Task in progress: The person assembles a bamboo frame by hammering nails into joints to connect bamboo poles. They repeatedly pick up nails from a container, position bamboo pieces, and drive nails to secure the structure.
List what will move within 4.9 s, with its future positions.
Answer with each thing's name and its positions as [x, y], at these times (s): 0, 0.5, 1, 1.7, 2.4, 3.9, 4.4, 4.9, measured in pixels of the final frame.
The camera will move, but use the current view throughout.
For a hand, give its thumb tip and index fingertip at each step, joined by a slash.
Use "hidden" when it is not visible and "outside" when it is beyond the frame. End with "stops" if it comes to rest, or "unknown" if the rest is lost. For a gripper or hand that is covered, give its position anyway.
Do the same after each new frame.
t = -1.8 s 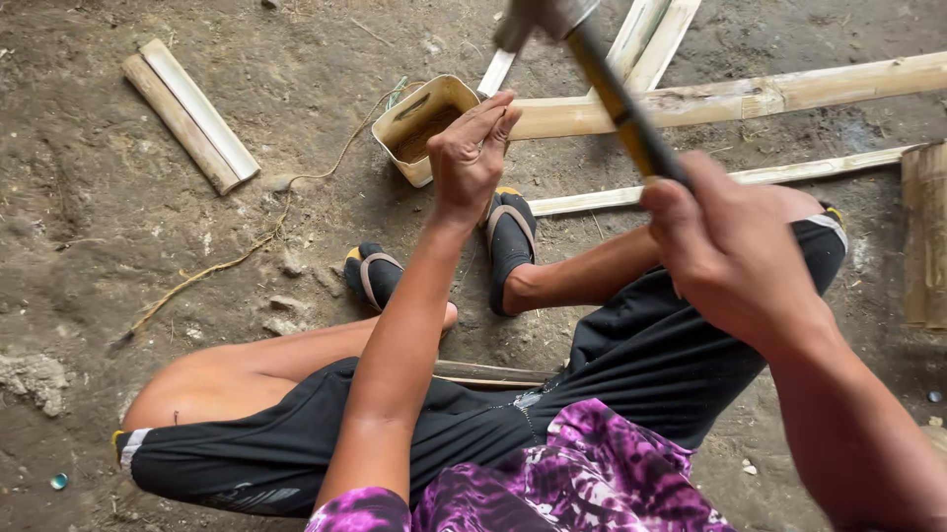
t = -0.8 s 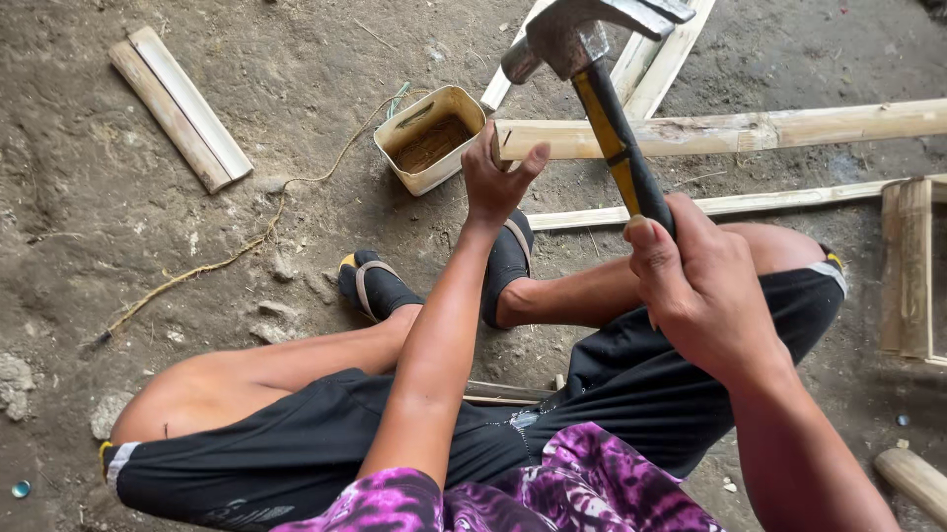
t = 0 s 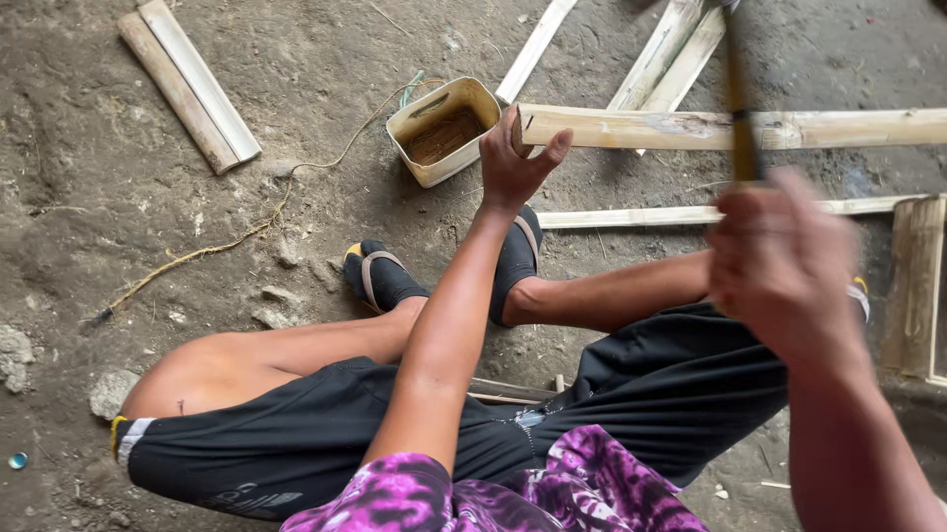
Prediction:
claw hammer with black and yellow handle: [741, 126] [872, 199] [768, 188] [646, 175] [736, 246] [646, 223] stops
long rectangular bamboo frame: [769, 130] [741, 119] [740, 118] [749, 128] [803, 125] [383, 117] [276, 165] [280, 173]
left hand: [564, 131]/[537, 123] [562, 132]/[536, 117] [564, 131]/[537, 116] [565, 137]/[534, 116] [604, 151]/[560, 104] [288, 170]/[269, 131] [392, 174]/[394, 140] [291, 189]/[287, 185]
right hand: [727, 189]/[711, 218] [736, 192]/[718, 206] [653, 197]/[659, 203] [658, 213]/[659, 227] [708, 229]/[706, 239] [619, 45]/[598, 44] [364, 121]/[373, 117] [377, 105]/[397, 119]

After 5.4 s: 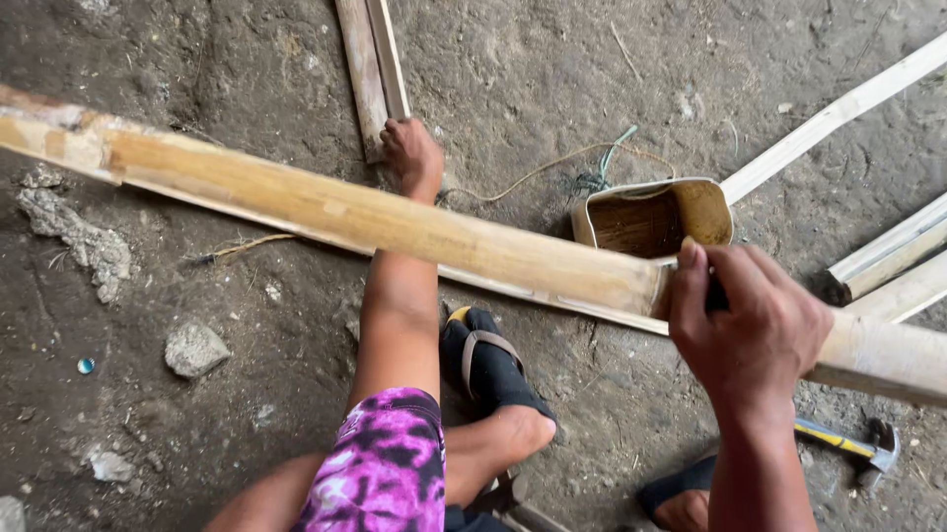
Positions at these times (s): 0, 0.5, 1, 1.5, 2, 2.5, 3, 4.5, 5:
claw hammer with black and yellow handle: [843, 442] [843, 442] [843, 442] [843, 442] [843, 442] [843, 442] [843, 442] [843, 442] [809, 400]
long rectangular bamboo frame: [488, 251] [562, 218] [542, 217] [669, 269] [674, 317] [683, 281] [674, 287] [670, 295] [714, 287]
short flat bamboo slat: [388, 62] [530, 257] outside outside [739, 488] [753, 483] [787, 411] hidden [798, 400]
left hand: [425, 137]/[400, 128] [532, 248]/[546, 234] [597, 341]/[579, 342] [753, 371]/[722, 323] [756, 309]/[746, 282] [780, 310]/[773, 279] [783, 324]/[784, 309] [796, 338]/[799, 306] [802, 310]/[801, 288]
right hand: [692, 247]/[699, 274] [695, 250]/[713, 243] [798, 333]/[834, 285] outside [901, 404]/[908, 368] [919, 401]/[889, 358] [923, 413]/[899, 370] [854, 523]/[844, 500] [788, 366]/[794, 388]

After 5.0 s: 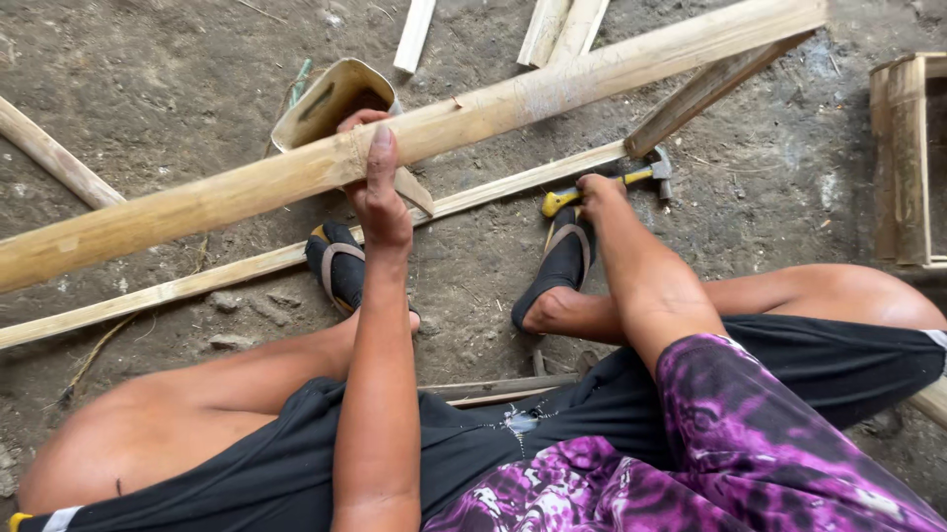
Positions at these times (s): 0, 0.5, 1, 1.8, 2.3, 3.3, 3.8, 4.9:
claw hammer with black and yellow handle: [621, 182] [657, 191] [643, 196] [499, 20] [500, 19] [497, 71] [551, 134] [524, 128]
long rectangular bamboo frame: [326, 163] [310, 173] [307, 162] [342, 170] [364, 165] [344, 180] [354, 170] [356, 166]
short flat bamboo slat: [411, 189] [419, 213] [421, 215] [442, 197] stops
left hand: [384, 134]/[387, 121] [388, 126]/[395, 125] [390, 125]/[395, 129] [382, 144]/[383, 145] [392, 164]/[390, 156] [385, 109]/[392, 103] [432, 117]/[426, 106] [433, 123]/[428, 115]
right hand: [588, 170]/[608, 182] [672, 171]/[671, 178] [614, 185]/[607, 200] [458, 62]/[483, 62] [471, 87]/[490, 78] [468, 113]/[496, 113] [569, 229]/[560, 212] [577, 203]/[592, 224]

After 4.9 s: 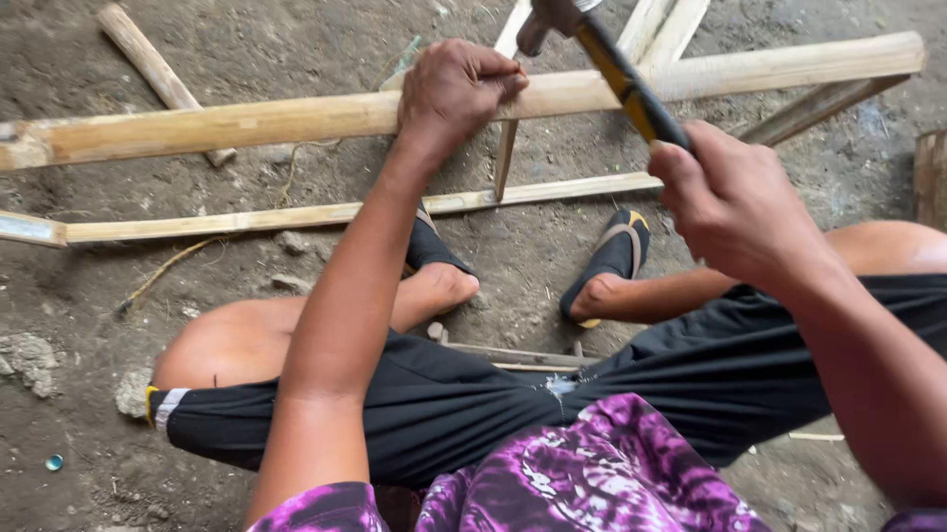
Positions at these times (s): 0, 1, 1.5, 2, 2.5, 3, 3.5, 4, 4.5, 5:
claw hammer with black and yellow handle: [621, 81] [568, 181] [546, 111] [554, 122] [551, 124] [553, 128] [706, 174] [653, 68] [783, 37] [907, 19]
long rectangular bamboo frame: [444, 106] [458, 149] [470, 206] [477, 203] [475, 205] [461, 176] [456, 123] [445, 117] [444, 116] [442, 101]
small metal nail: [519, 74] [526, 113] [529, 133] stops
left hand: [525, 77]/[520, 70] [521, 176]/[489, 139] [526, 227]/[508, 166] [531, 230]/[518, 165] [533, 229]/[519, 162] [538, 198]/[510, 145] [540, 167]/[475, 121] [532, 154]/[471, 116] [531, 150]/[468, 113] [532, 142]/[467, 105]
right hand: [667, 148]/[671, 176] [550, 229]/[581, 234] [518, 214]/[530, 166] [516, 227]/[536, 175] [515, 230]/[536, 171] [553, 211]/[565, 208] [711, 241]/[713, 221] [715, 165]/[708, 191] [787, 139]/[750, 174] [738, 102]/[705, 137]

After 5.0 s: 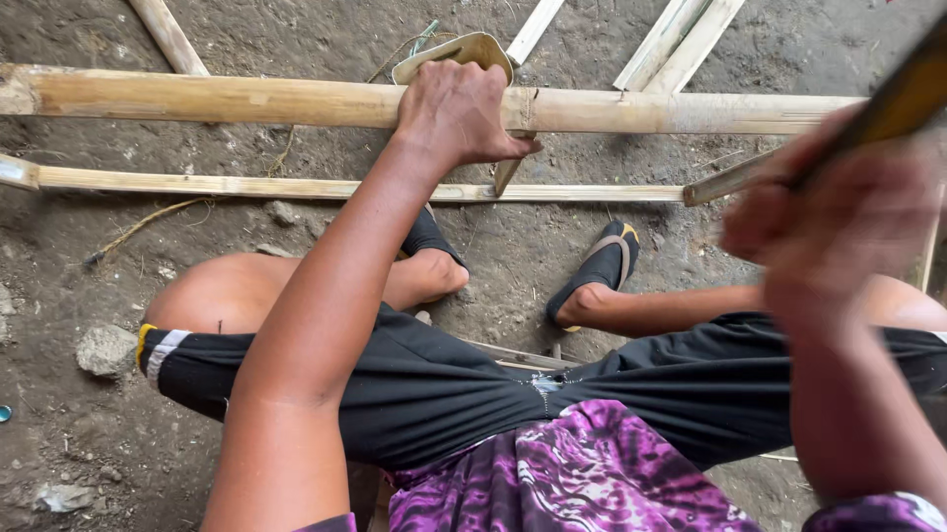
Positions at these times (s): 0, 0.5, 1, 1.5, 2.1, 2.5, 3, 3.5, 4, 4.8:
claw hammer with black and yellow handle: [888, 103] [630, 115] [615, 71] [574, 85] [574, 72] [573, 55] [644, 93] [630, 105] [651, 93] [798, 89]
long rectangular bamboo frame: [459, 106] [462, 108] [476, 87] [490, 108] [490, 91] [478, 68] [478, 74] [485, 72] [479, 66] [459, 65]
short flat bamboo slat: [507, 167] [513, 171] [523, 154] [523, 154] [523, 154] [521, 140] stops
left hand: [539, 159]/[482, 114] [539, 159]/[481, 117] [471, 135]/[457, 91] [471, 125]/[466, 126] [484, 120]/[471, 113] [490, 182]/[493, 178] [552, 58]/[548, 48] [554, 69]/[551, 61] [554, 68]/[550, 66] [462, 73]/[456, 83]
right hand: [741, 150]/[706, 177] [671, 166]/[686, 204] [606, 114]/[630, 125] [587, 147]/[606, 101] [576, 128]/[598, 74] [574, 111]/[599, 60] [641, 143]/[630, 157] [641, 165]/[654, 191] [666, 159]/[685, 193] [789, 150]/[751, 180]

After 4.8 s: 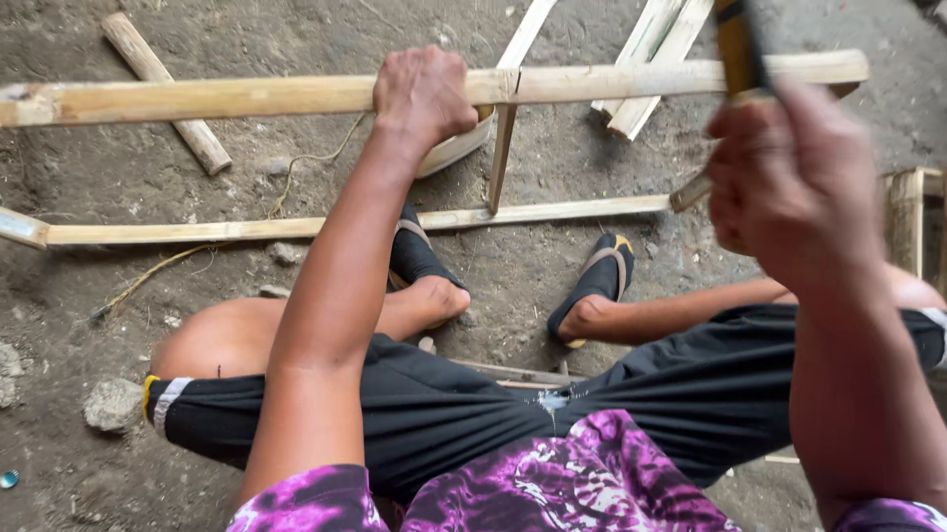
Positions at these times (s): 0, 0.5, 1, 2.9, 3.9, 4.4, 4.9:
claw hammer with black and yellow handle: [740, 59] [835, 73] [824, 57] [696, 106] [662, 118] [652, 110] [386, 45]
long rectangular bamboo frame: [436, 89] [432, 90] [437, 89] [447, 76] [581, 90] [590, 84] [534, 68]
left hand: [440, 96]/[436, 106] [443, 96]/[439, 108] [444, 98]/[442, 106] [349, 101]/[338, 67] [506, 106]/[509, 84] [474, 115]/[466, 78] [43, 86]/[74, 119]
right hand: [742, 115]/[715, 149] [717, 97]/[699, 148] [666, 134]/[666, 162] [699, 117]/[681, 152] [665, 131]/[657, 161] [616, 135]/[632, 148] [359, 54]/[383, 64]

